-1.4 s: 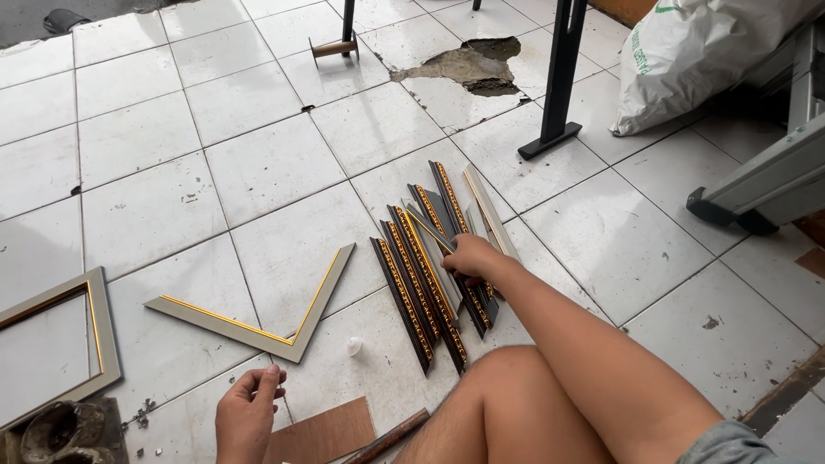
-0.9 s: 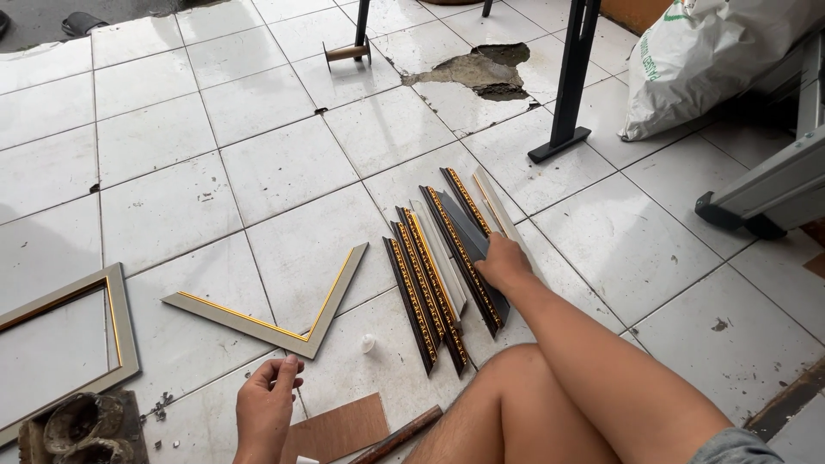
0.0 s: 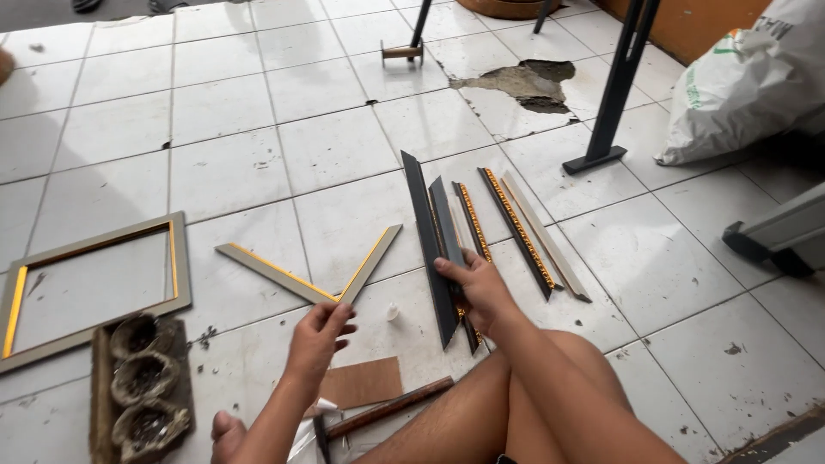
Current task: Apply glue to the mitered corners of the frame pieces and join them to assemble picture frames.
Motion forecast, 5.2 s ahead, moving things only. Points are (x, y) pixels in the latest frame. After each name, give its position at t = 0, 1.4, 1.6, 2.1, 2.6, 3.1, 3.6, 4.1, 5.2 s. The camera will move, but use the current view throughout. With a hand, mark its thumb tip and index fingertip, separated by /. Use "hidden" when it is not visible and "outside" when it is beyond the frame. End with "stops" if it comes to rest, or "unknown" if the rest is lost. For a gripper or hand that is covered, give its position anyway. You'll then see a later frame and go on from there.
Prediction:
long grey frame strip with gold edge: (428, 247) (325, 304) (307, 300) (271, 303) (249, 299) (249, 299) (266, 305) (273, 306) (277, 308)
short grey frame strip with gold edge: (446, 235) (438, 225) (411, 240) (334, 301) (325, 313) (316, 309) (373, 289) stops
left hand: (345, 306)/(350, 313) (299, 331)/(298, 310) (298, 319)/(280, 274) (330, 357)/(322, 327) (317, 314)/(318, 304) (308, 312)/(321, 303) (317, 337)/(317, 298) (325, 366)/(329, 329) (345, 341)/(346, 331)
right hand: (437, 261)/(449, 247) (395, 258)/(401, 265) (375, 283)/(381, 288) (333, 347)/(340, 328) (327, 341)/(336, 323) (334, 310)/(339, 338) (351, 329)/(360, 338) (363, 321)/(363, 332) (362, 331)/(368, 345)

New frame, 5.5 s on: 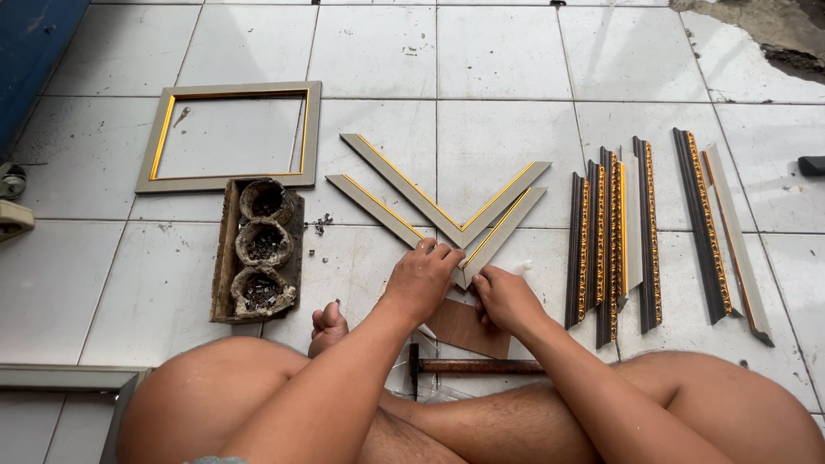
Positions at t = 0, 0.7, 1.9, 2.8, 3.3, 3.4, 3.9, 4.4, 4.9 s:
left hand: (449, 279)/(455, 263) (444, 278)/(453, 260) (441, 275)/(453, 261) (446, 277)/(456, 261) (447, 273)/(458, 261) (446, 271)/(458, 261) (453, 270)/(470, 264) (462, 275)/(472, 276) (451, 280)/(473, 278)
right hand: (476, 277)/(475, 290) (482, 274)/(470, 259) (479, 274)/(469, 258) (480, 278)/(471, 262) (480, 282)/(472, 265) (479, 281)/(471, 264) (479, 287)/(475, 270) (474, 291)/(474, 283) (536, 299)/(539, 295)

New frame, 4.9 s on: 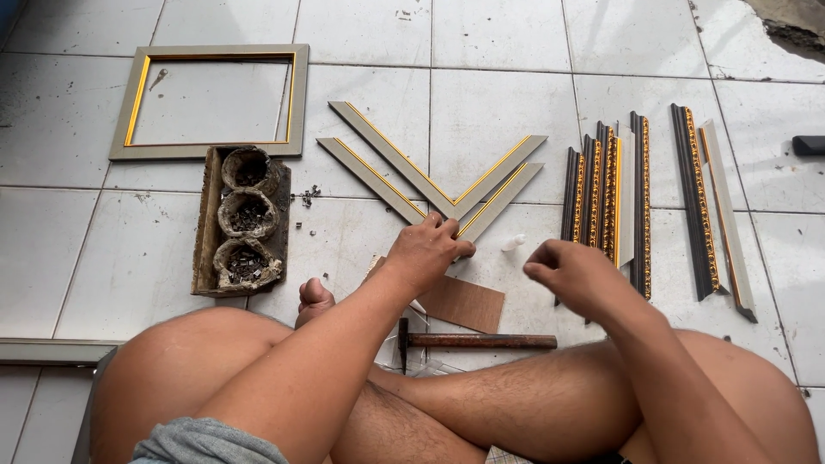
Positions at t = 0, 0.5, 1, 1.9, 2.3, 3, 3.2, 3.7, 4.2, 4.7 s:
small white glue bottle: (512, 247) (512, 247) (493, 268) (477, 272) (476, 271) (475, 270) (475, 269) (476, 270) (498, 271) (477, 261)
right hand: (528, 272)/(531, 269) (507, 259)/(515, 230) (486, 281)/(491, 270) (478, 283)/(480, 275) (475, 281)/(480, 271) (468, 280)/(482, 282) (469, 279)/(481, 282) (470, 280)/(480, 282) (497, 287)/(493, 275) (469, 276)/(474, 260)

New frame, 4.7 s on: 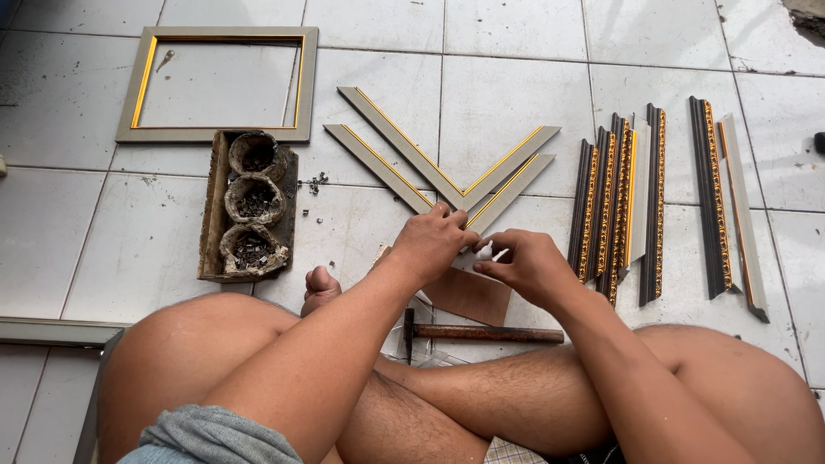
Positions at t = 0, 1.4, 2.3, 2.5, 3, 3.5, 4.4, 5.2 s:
long grey frame strip with gold edge: (389, 175) (388, 175) (388, 175) (388, 174) (388, 174) (391, 177) (384, 192) (369, 182)
short grey frame strip with gold edge: (509, 195) (509, 194) (507, 197) (508, 196) (508, 196) (508, 197) (514, 219) (540, 228)
small white glue bottle: (486, 254) (495, 247) (515, 242) stops
left hand: (450, 243)/(469, 247) (451, 242)/(471, 245) (470, 233)/(444, 184) (468, 245)/(445, 190) (455, 213)/(451, 211) (454, 250)/(462, 223) (455, 214)/(442, 181) (434, 252)/(416, 223)
right hand: (477, 268)/(482, 253) (491, 256)/(505, 243) (512, 256)/(522, 239) (514, 258)/(522, 237) (520, 268)/(535, 250) (490, 306)/(512, 301) (471, 241)/(458, 258) (488, 265)/(462, 266)

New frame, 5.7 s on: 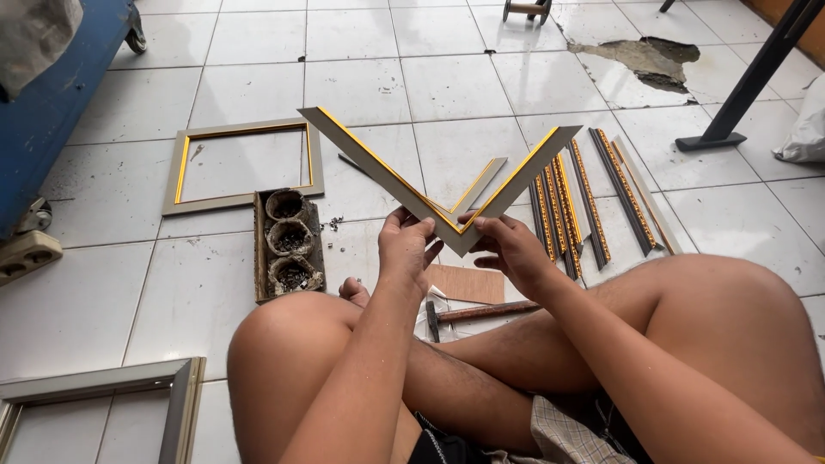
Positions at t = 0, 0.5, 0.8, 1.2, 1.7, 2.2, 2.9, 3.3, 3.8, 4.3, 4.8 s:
long grey frame strip with gold edge: (384, 174) (397, 168) (417, 162) (429, 144) (422, 131) (409, 120) (408, 121) (425, 118) (441, 115) (455, 119) (463, 120)
short grey frame strip with gold edge: (520, 183) (530, 200) (541, 198) (549, 186) (544, 194) (546, 206) (534, 224) (519, 252) (507, 277) (508, 283) (510, 287)
small white glue bottle: (498, 235) (498, 235) (498, 235) (498, 235) (498, 235) (498, 235) (498, 235) (498, 235) (508, 206) (504, 227) (505, 223)
left hand: (436, 221)/(418, 204) (441, 226)/(426, 204) (453, 214)/(440, 194) (463, 199)/(450, 178) (457, 203)/(429, 169) (471, 232)/(466, 174) (461, 231)/(459, 197) (454, 237)/(461, 206) (457, 234)/(469, 208) (459, 235)/(476, 211) (461, 234)/(480, 212)
right hand: (475, 221)/(463, 220) (472, 234)/(468, 231) (482, 228)/(477, 227) (487, 216)/(481, 214) (476, 212)/(474, 205) (475, 213)/(470, 203) (468, 223)/(462, 205) (537, 211)/(532, 194) (503, 214)/(495, 209) (495, 239)/(491, 238) (489, 235)/(488, 235)

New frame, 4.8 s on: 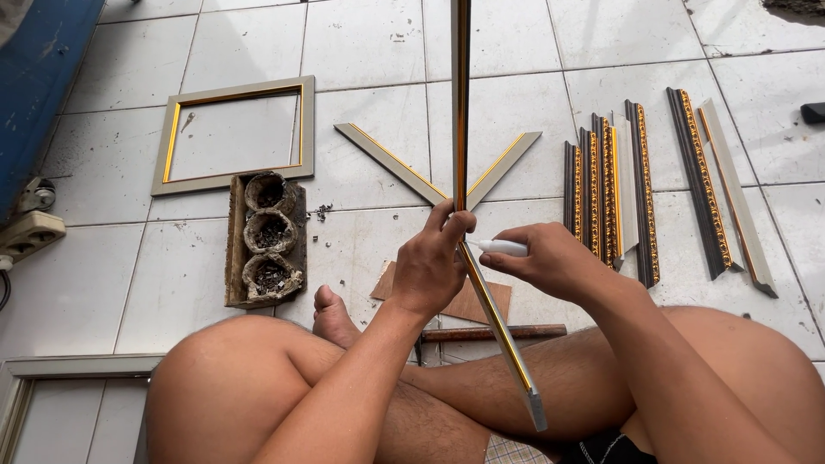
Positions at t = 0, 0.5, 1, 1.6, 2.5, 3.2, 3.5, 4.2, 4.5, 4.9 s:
long grey frame strip with gold edge: (460, 103) (463, 104) (464, 106) (465, 108) (465, 109) (420, 101) (386, 112) (390, 150) (393, 152) (452, 161)
short grey frame strip with gold edge: (501, 330) (500, 330) (501, 331) (502, 332) (503, 328) (509, 299) (514, 271) (536, 192) (535, 193) (569, 181)
small white glue bottle: (504, 247) (505, 245) (503, 246) (503, 247) (522, 234) (510, 250) (502, 255) stops
left hand: (452, 251)/(472, 231) (454, 251)/(472, 231) (455, 251)/(471, 231) (455, 253)/(471, 232) (451, 255)/(468, 231) (444, 254)/(457, 221) (441, 250)/(442, 215) (483, 251)/(456, 201) (483, 248)/(454, 195) (457, 247)/(449, 199)
right hand: (482, 261)/(486, 254) (480, 256)/(492, 265) (479, 253)/(499, 277) (477, 253)/(503, 280) (497, 225)/(504, 243) (520, 260)/(502, 236) (542, 237)/(529, 200) (514, 201)/(515, 214) (516, 198)/(516, 212) (526, 193)/(523, 213)

